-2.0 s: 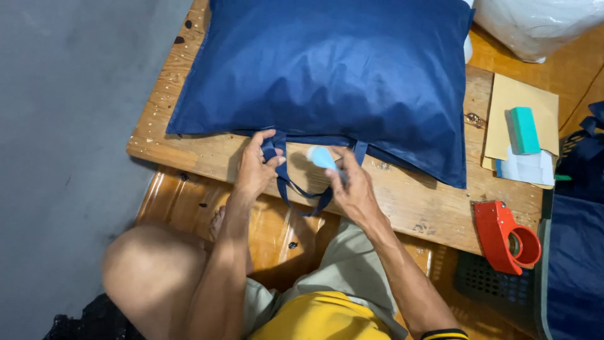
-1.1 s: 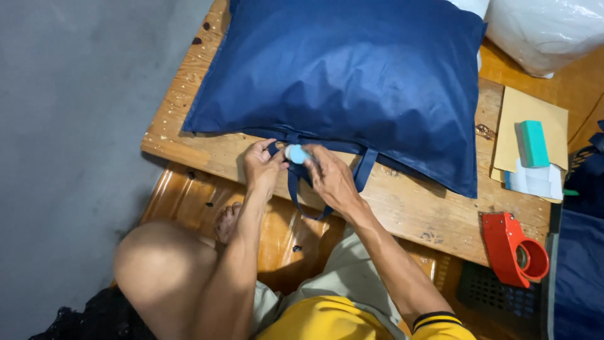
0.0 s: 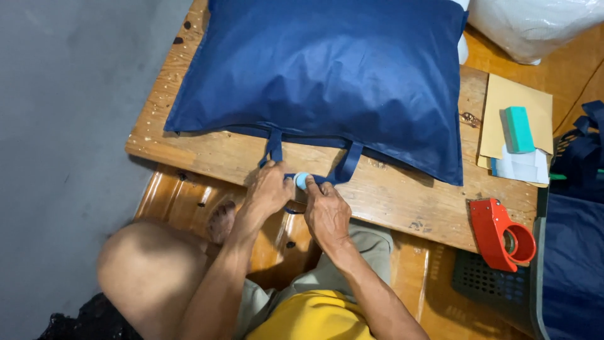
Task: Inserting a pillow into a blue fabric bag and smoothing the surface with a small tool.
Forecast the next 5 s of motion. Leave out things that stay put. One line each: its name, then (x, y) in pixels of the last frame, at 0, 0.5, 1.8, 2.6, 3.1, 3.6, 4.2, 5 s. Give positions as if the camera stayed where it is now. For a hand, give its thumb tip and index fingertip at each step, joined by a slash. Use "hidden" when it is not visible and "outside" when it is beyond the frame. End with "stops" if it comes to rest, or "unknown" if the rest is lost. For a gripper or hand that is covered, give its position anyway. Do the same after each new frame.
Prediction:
navy fabric bag with pillow: (323, 64) (324, 65) (346, 59) (331, 55) (325, 50) stops
small light blue brush: (306, 184) (312, 184) (391, 175) (405, 122) (368, 137) (408, 79) (395, 70) (357, 123)
left hand: (288, 180)/(288, 175) (292, 183)/(288, 183) (307, 153)/(312, 151) (338, 11)/(344, 18) (336, 12)/(338, 20) (334, 11)/(335, 21) stops
right hand: (311, 192)/(307, 180) (316, 190)/(314, 181) (392, 179)/(395, 168) (405, 132)/(412, 113) (382, 143)/(375, 138) (397, 96)/(396, 75) (382, 88)/(400, 63) (372, 108)/(370, 122)

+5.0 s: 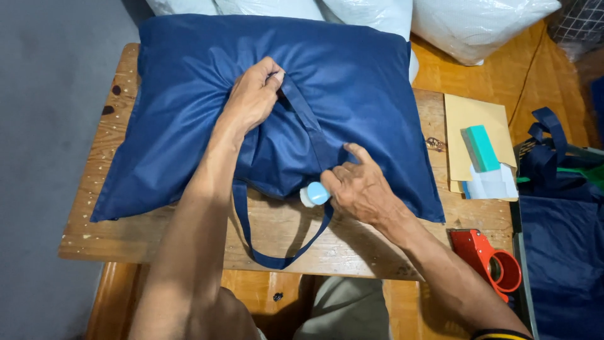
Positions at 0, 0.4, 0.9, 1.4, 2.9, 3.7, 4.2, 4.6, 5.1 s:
navy fabric bag with pillow: (272, 109) (271, 109) (269, 111) (269, 111) (273, 117) (315, 149) (309, 152) (297, 130) (282, 106)
small light blue brush: (323, 193) (319, 182) (311, 148) (331, 173) (343, 181) (343, 246) (374, 199) (344, 150) (337, 83)
left hand: (279, 75)/(280, 85) (279, 75)/(281, 86) (279, 74)/(279, 84) (275, 70)/(279, 81) (267, 85)/(273, 93) (307, 238)/(292, 235) (322, 156)/(342, 144) (265, 25)/(359, 50) outside/(373, 23)
right hand: (336, 174)/(337, 188) (334, 170)/(335, 179) (316, 157)/(313, 137) (339, 178)/(330, 168) (347, 183)/(343, 171) (347, 263)/(345, 231) (381, 211)/(381, 187) (356, 164)/(358, 142) (342, 102)/(340, 81)

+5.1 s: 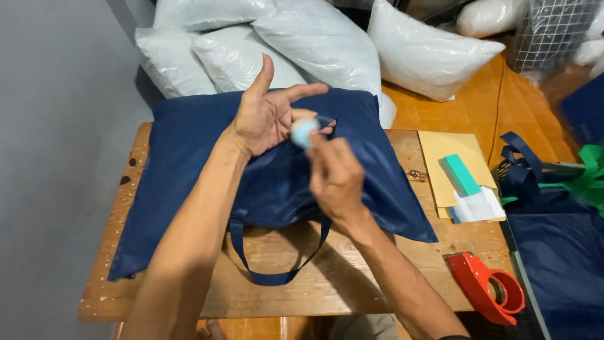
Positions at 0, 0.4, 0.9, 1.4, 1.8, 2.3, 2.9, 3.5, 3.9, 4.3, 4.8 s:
navy fabric bag with pillow: (266, 161) (263, 159) (265, 159) (262, 159) (264, 159) (261, 160) (273, 177) (284, 196) (273, 231) (278, 226) (265, 193)
small light blue brush: (309, 138) (281, 154) (247, 205) (269, 172) (250, 231) (330, 212) (407, 203) (349, 291) (407, 279) (406, 230) (337, 259)
left hand: (266, 59)/(330, 91) (314, 121)/(319, 102) (311, 122)/(316, 109) (311, 125)/(315, 112) (310, 124)/(315, 112) (308, 127)/(313, 116) (309, 267)/(293, 248) (232, 263)/(247, 255) (270, 312)/(280, 305) (262, 295)/(276, 292) (214, 236)/(207, 222)
right hand: (315, 151)/(310, 136) (288, 158)/(280, 149) (261, 209)/(254, 207) (283, 181)/(275, 178) (247, 241)/(245, 236) (340, 223)/(334, 209) (385, 202)/(403, 202) (348, 295)/(354, 298) (396, 282)/(413, 276) (395, 231)/(402, 229) (326, 259)/(328, 266)

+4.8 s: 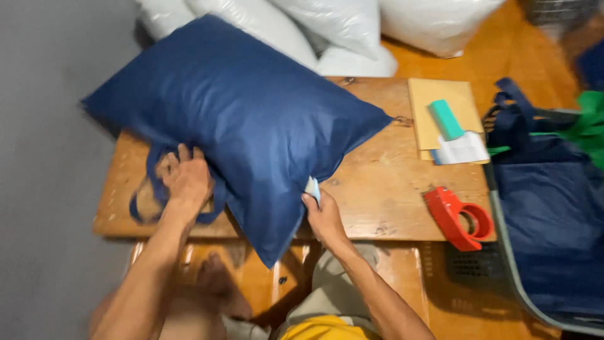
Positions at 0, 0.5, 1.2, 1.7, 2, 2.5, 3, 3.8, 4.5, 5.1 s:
navy fabric bag with pillow: (241, 118) (246, 132) (250, 134) (243, 134) (242, 135) (237, 138) (238, 138) (239, 136) stops
small light blue brush: (314, 191) (290, 241) (290, 234) (299, 230) (287, 229) (303, 221) (310, 218) (329, 208) (334, 211) (382, 202)
left hand: (203, 169)/(197, 158) (243, 275)/(258, 278) (248, 274)/(247, 277) (240, 263)/(243, 261) (254, 253)/(265, 248) (248, 249)/(263, 245) (259, 238)/(273, 232) (277, 224)/(287, 218) (300, 210)/(309, 210) (328, 198)/(344, 196)
right hand: (304, 190)/(307, 198) (296, 246)/(294, 235) (289, 242)/(288, 234) (297, 238)/(296, 227) (285, 237)/(284, 227) (301, 226)/(300, 217) (309, 226)/(307, 216) (325, 214)/(326, 205) (333, 217)/(335, 208) (378, 207)/(383, 198)

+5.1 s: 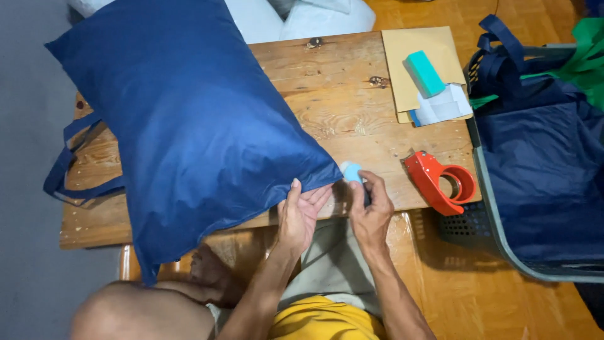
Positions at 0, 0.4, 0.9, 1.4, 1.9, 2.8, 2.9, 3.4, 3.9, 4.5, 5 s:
navy fabric bag with pillow: (189, 123) (190, 124) (204, 129) (217, 109) (234, 90) (236, 95) (231, 94) (226, 96) (226, 105) (220, 106) (221, 110)
small light blue brush: (356, 178) (359, 177) (377, 160) (340, 170) (294, 187) (230, 257) (246, 230) (232, 243) (253, 222) (283, 200) (291, 199)
left hand: (300, 180)/(319, 175) (304, 180)/(323, 174) (225, 276)/(239, 251) (182, 172)/(146, 166) (209, 160)/(177, 164) (227, 245)/(230, 246) (221, 245)/(224, 247) (237, 240)/(234, 241) (235, 232)/(250, 224) (233, 221)/(250, 214) (256, 205)/(266, 199)
right hand: (352, 184)/(356, 173) (356, 182)/(359, 172) (381, 169)/(396, 156) (320, 177)/(340, 145) (297, 187)/(308, 163) (247, 247)/(244, 236) (259, 231)/(257, 220) (252, 238)/(245, 227) (267, 223)/(262, 211) (291, 206)/(289, 194) (298, 203)/(298, 190)

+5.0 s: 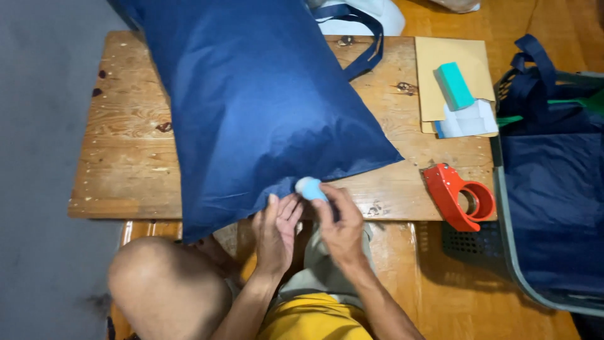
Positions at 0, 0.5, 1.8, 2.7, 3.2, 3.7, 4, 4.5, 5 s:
navy fabric bag with pillow: (250, 94) (250, 94) (249, 82) (256, 87) (253, 80) (278, 105) (268, 126) (280, 93) (291, 89)
small light blue brush: (315, 193) (339, 185) (406, 158) (426, 113) (425, 132) (425, 132) (425, 132) (425, 132) (413, 121)
left hand: (273, 195)/(282, 191) (302, 177)/(315, 179) (356, 156)/(377, 166) (223, 136)/(181, 120) (210, 142)/(192, 128) (157, 159)/(185, 145) (155, 191)/(201, 189) (228, 144)/(193, 132) (230, 143)/(204, 137)
right hand: (316, 198)/(318, 185) (339, 190)/(343, 178) (402, 167)/(406, 156) (425, 124)/(424, 110) (352, 100)/(340, 111) (233, 245)/(222, 229) (324, 152)/(346, 117) (343, 148)/(361, 124) (429, 134)/(422, 126)

